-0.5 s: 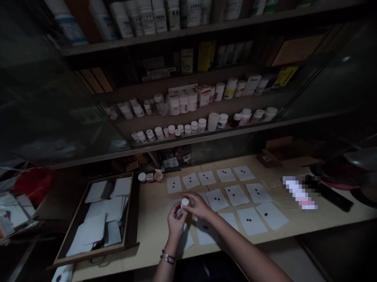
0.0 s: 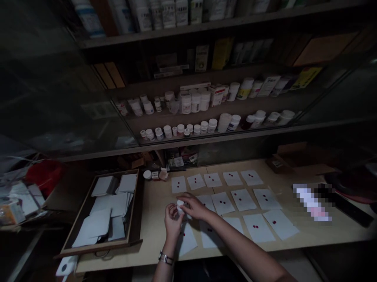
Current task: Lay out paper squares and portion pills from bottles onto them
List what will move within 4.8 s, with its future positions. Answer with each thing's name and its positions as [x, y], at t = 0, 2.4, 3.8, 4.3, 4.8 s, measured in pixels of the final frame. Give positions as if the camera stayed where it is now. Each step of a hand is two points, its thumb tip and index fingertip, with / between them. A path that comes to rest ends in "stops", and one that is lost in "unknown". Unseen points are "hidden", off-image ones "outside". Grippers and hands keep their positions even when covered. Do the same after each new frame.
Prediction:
dark blue pill bottle: [148, 177] [148, 177] [148, 177] [148, 181] [149, 187]
left hand: [184, 213]/[176, 206] [161, 180]/[163, 176] [161, 184]/[165, 176] [148, 176]/[150, 173] [151, 192]/[153, 186]
right hand: [181, 208]/[175, 200] [170, 184]/[164, 176] [168, 185]/[164, 181] [171, 186]/[163, 178] [167, 201]/[162, 185]

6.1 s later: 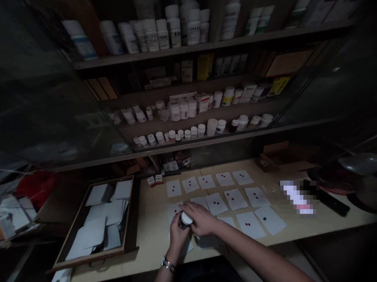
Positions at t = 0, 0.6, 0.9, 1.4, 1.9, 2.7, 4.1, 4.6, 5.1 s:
dark blue pill bottle: [184, 222] [180, 219] [180, 218] [177, 213] [170, 211] [153, 221] [180, 224] [182, 226] [178, 225]
white round bottle cap: [186, 218] [183, 215] [183, 214] [183, 213] [177, 187] [156, 196] stops
left hand: [190, 224]/[186, 211] [185, 224]/[182, 212] [184, 223]/[185, 208] [184, 223]/[186, 209] [176, 217]/[172, 204] [159, 224]/[152, 216] [178, 231]/[179, 216] [182, 233]/[182, 217] [180, 232]/[177, 216]
right hand: [188, 227]/[180, 209] [185, 224]/[183, 208] [187, 218]/[181, 217] [188, 218]/[188, 227] [176, 193]/[175, 183] [159, 200]/[156, 192] [191, 221]/[187, 221] [190, 223]/[189, 226] [187, 220]/[184, 221]

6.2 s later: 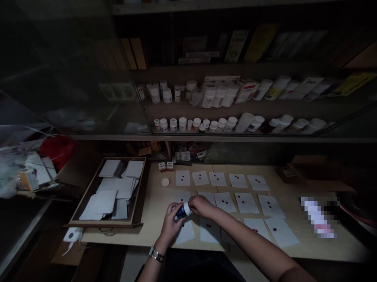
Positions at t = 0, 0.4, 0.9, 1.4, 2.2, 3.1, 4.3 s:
dark blue pill bottle: [182, 211] [183, 215] [179, 210] [173, 205] [175, 201] [205, 216] [206, 210]
left hand: [183, 218]/[183, 203] [185, 220]/[183, 205] [182, 215]/[179, 201] [174, 211]/[172, 197] [176, 206]/[174, 194] [204, 224]/[205, 209] [207, 216]/[206, 202]
right hand: [191, 209]/[189, 210] [190, 211]/[189, 211] [188, 186]/[186, 187] [182, 177]/[181, 177] [190, 189]/[185, 187] [215, 218]/[210, 221] [214, 210]/[212, 212]

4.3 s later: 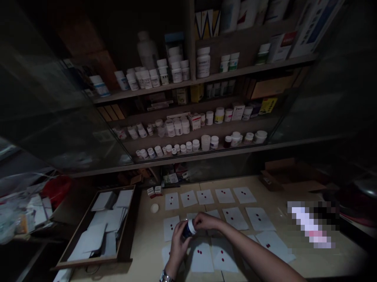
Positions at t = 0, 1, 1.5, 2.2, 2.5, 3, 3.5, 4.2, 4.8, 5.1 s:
dark blue pill bottle: [188, 230] [190, 230] [186, 227] [182, 223] [182, 222] [187, 223] [197, 229] [202, 230] [200, 226] [197, 223]
left hand: [190, 236]/[188, 222] [191, 235]/[190, 222] [186, 234]/[184, 220] [183, 229]/[180, 217] [183, 229]/[181, 216] [188, 230]/[189, 216] [196, 236]/[198, 221] [203, 238]/[202, 222] [199, 233]/[198, 218] [195, 230]/[195, 215]
right hand: [197, 229]/[195, 233] [198, 230]/[198, 234] [194, 196]/[193, 198] [192, 197]/[192, 200] [192, 198]/[191, 199] [196, 225]/[193, 224] [206, 231]/[202, 230] [208, 231]/[205, 232] [211, 198]/[209, 199] [208, 203]/[205, 202]

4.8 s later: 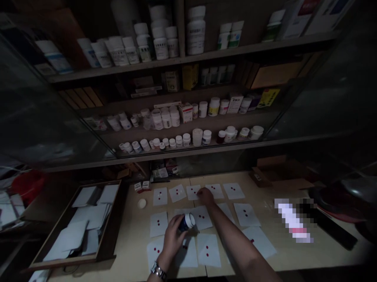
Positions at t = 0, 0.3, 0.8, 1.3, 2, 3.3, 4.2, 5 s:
dark blue pill bottle: [186, 223] [183, 220] [186, 229] [185, 229] [186, 225] [207, 224] [222, 224] [214, 217]
left hand: [184, 230]/[184, 215] [181, 228]/[181, 213] [189, 236]/[189, 220] [189, 238]/[187, 221] [186, 233]/[186, 217] [207, 232]/[208, 217] [221, 232]/[221, 217] [211, 225]/[211, 209]
right hand: [200, 194]/[198, 194] [196, 198]/[193, 198] [199, 234]/[193, 234] [199, 237]/[193, 240] [198, 200]/[196, 202] [215, 235]/[213, 231] [231, 225]/[228, 228] [220, 194]/[217, 195]

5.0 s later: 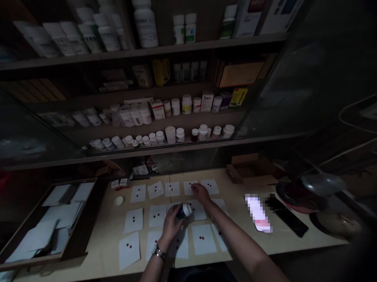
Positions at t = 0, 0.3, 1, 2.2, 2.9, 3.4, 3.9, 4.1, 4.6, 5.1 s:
dark blue pill bottle: [184, 211] [183, 212] [183, 219] [178, 214] [192, 220] [190, 219] [192, 212] [195, 216] [200, 221] [198, 219]
left hand: [181, 219]/[182, 205] [182, 218]/[183, 204] [184, 227]/[185, 213] [178, 221]/[179, 207] [190, 227]/[194, 213] [189, 228]/[190, 212] [189, 220]/[191, 205] [193, 224]/[196, 210] [197, 229]/[200, 214] [196, 226]/[199, 212]
right hand: [194, 190]/[192, 190] [193, 219]/[190, 218] [197, 224]/[190, 225] [190, 214]/[185, 215] [201, 222]/[196, 223] [208, 194]/[205, 194] [209, 192]/[207, 188] [204, 214]/[201, 216] [208, 223]/[202, 224] [203, 219]/[200, 220]

